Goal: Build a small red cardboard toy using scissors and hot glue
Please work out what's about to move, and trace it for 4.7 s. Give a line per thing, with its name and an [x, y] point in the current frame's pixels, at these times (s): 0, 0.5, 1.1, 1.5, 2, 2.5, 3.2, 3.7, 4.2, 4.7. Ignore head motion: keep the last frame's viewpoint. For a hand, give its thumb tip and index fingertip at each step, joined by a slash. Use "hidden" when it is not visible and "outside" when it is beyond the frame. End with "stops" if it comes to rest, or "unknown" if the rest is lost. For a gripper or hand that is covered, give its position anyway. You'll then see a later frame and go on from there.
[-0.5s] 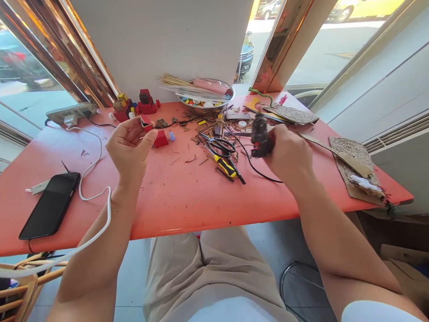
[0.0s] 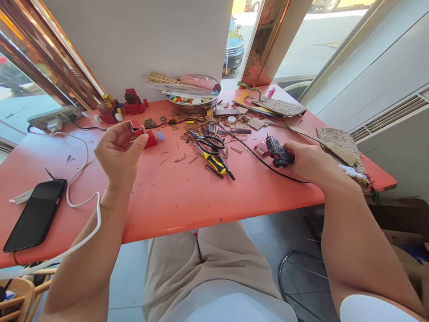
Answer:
black hot glue gun: [280, 153] [273, 157] [274, 161] stops
folded red cardboard piece: [137, 130] [140, 131] [160, 142] [172, 148] [173, 151] [175, 153] [173, 153] [169, 151] stops
left hand: [148, 130]/[130, 124] [153, 132]/[135, 125] [170, 148]/[157, 134] [184, 156]/[172, 143] [186, 158]/[175, 144] [187, 160]/[179, 148] [180, 157]/[172, 146] [172, 154]/[168, 144] stops
right hand: [280, 163]/[284, 158] [281, 167]/[277, 156] [194, 142]/[192, 141] [174, 153]/[168, 150] [179, 157]/[172, 159] [180, 152]/[175, 158] [176, 157]/[171, 158] [172, 156]/[165, 155] stops

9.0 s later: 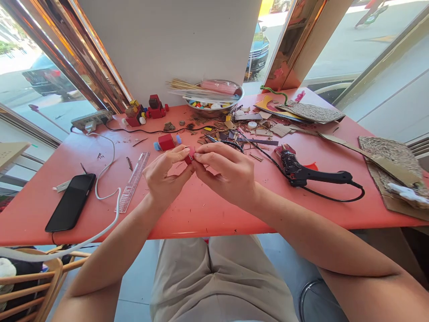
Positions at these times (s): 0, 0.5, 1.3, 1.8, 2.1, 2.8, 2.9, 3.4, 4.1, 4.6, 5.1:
folded red cardboard piece: [190, 157] [191, 156] [194, 161] [196, 165] stops
left hand: [193, 160]/[191, 155] [202, 161]/[189, 154] [200, 165]/[188, 158] [200, 168]/[188, 161] [198, 170]/[187, 161] [198, 162]/[189, 158] [198, 163]/[189, 159] [193, 169]/[185, 160] [195, 174]/[186, 166] [198, 172]/[188, 166] [196, 168]/[187, 165]
right hand: [193, 160]/[190, 170] [194, 163]/[186, 168] [189, 172]/[184, 163] [187, 175]/[190, 165] [187, 177]/[189, 165] [188, 172]/[190, 162] [188, 172]/[191, 163] [188, 176]/[190, 165] [189, 179]/[187, 169] [191, 176]/[184, 166] [189, 177]/[184, 166]

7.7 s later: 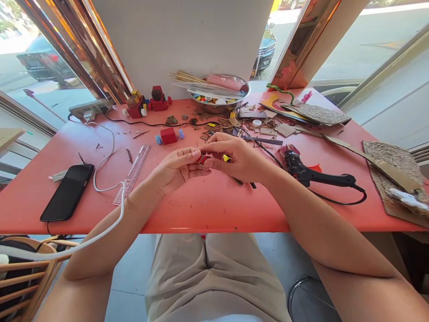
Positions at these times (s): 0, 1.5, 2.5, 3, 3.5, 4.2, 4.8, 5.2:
black hot glue gun: [306, 174] [306, 174] [306, 174] [306, 174] [357, 150] [227, 175] stops
folded red cardboard piece: [204, 160] [202, 164] [193, 145] [188, 139] stops
left hand: [206, 151]/[203, 155] [226, 170]/[206, 162] [191, 138]/[186, 140] [180, 131]/[178, 135] [178, 130]/[179, 135] [178, 129]/[180, 130] [180, 130]/[182, 129] [179, 128]/[180, 131]
right hand: [198, 163]/[188, 158] [208, 166]/[191, 165] [275, 141]/[278, 126] unknown

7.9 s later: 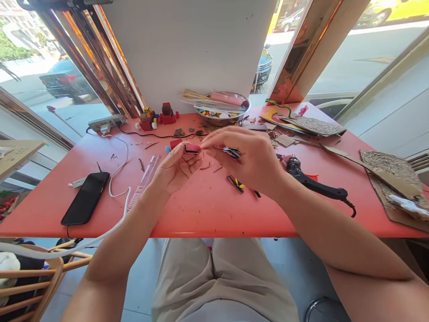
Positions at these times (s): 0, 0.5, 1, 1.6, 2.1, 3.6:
folded red cardboard piece: [192, 148] [194, 151] [195, 153] [197, 156] stops
left hand: [185, 135]/[187, 145] [191, 140]/[189, 146] [195, 141]/[193, 146] [197, 145]/[195, 149] [205, 154]/[199, 155] [199, 149]/[198, 156]
right hand: [205, 150]/[197, 155] [192, 150]/[188, 150] [193, 152]/[190, 152] [198, 154]/[192, 155] [198, 162]/[196, 160] [199, 162]/[198, 159]

